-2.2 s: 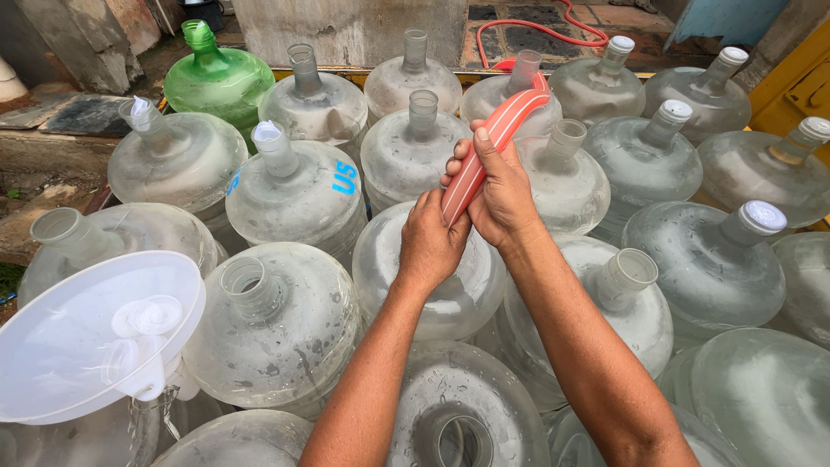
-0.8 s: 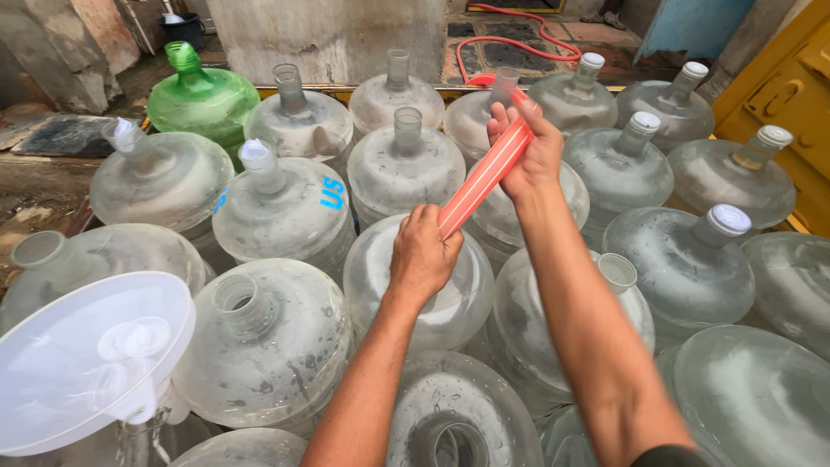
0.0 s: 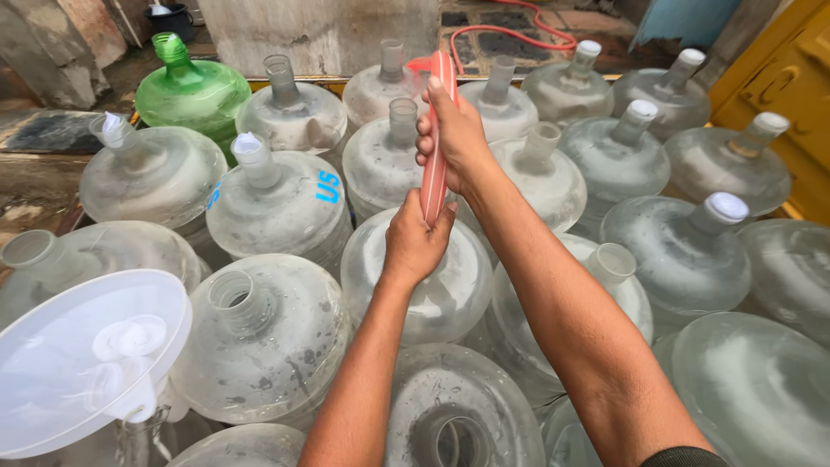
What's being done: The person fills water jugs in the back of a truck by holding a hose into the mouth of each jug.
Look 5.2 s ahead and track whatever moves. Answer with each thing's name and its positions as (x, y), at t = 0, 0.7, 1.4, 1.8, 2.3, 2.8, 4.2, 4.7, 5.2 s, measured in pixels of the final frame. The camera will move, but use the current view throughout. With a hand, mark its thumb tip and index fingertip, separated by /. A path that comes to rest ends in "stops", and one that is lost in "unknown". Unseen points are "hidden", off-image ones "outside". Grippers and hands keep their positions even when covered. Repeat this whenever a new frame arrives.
left hand: (454, 207)/(431, 207) (455, 210)/(438, 203) (450, 203)/(435, 199) (452, 206)/(433, 196) (453, 209)/(433, 188) (452, 205)/(427, 184) (450, 206)/(434, 197) stops
right hand: (436, 79)/(428, 98) (424, 115)/(437, 92) (417, 117)/(423, 118) (417, 119)/(424, 122) (417, 121)/(426, 123) (413, 124)/(422, 126) stops

